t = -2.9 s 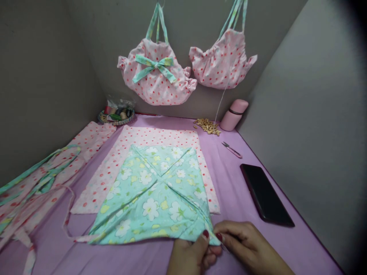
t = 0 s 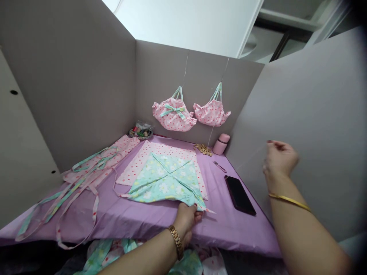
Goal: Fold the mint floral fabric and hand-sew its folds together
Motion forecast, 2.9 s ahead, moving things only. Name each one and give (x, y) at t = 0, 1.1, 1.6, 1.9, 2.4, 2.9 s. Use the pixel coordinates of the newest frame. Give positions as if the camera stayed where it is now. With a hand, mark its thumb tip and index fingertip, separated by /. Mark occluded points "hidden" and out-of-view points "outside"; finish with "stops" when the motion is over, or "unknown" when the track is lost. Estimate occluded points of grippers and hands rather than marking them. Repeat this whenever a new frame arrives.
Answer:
sewing needle with thread: hidden (225, 171) (207, 189) (202, 192) (232, 167) (235, 169)

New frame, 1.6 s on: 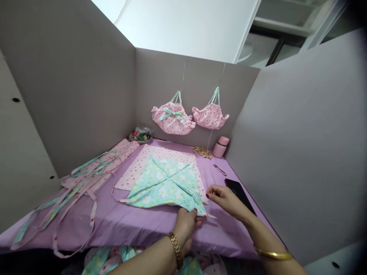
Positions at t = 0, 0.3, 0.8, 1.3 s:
sewing needle with thread: (206, 193) (202, 196) (231, 170) (235, 173)
right hand: (206, 196)/(205, 200) (203, 198)/(204, 203) (231, 171)/(231, 175) (235, 173)/(234, 177)

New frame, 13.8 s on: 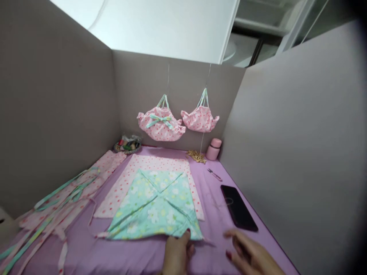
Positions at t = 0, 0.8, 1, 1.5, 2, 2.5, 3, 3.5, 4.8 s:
right hand: (228, 249)/(224, 246) (202, 233)/(195, 238) (201, 232)/(196, 239) (200, 235)/(193, 240) (201, 236)/(197, 246) (198, 231)/(194, 239) (197, 232)/(197, 239) (195, 231)/(197, 239) (190, 229)/(188, 238)

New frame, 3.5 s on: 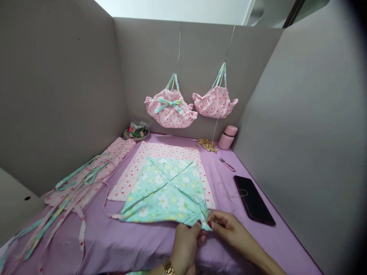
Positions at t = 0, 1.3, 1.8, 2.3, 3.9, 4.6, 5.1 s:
sewing needle with thread: (206, 222) hidden (251, 203) (236, 221) (220, 239) hidden hidden
right hand: (207, 221)/(208, 227) (201, 218)/(200, 226) (262, 210)/(256, 208) (250, 232)/(243, 224) (224, 247)/(219, 244) unknown

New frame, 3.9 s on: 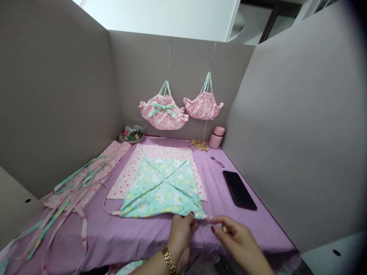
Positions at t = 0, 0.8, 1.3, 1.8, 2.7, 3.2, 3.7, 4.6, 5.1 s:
sewing needle with thread: (210, 222) hidden hidden hidden (200, 207) (198, 209) stops

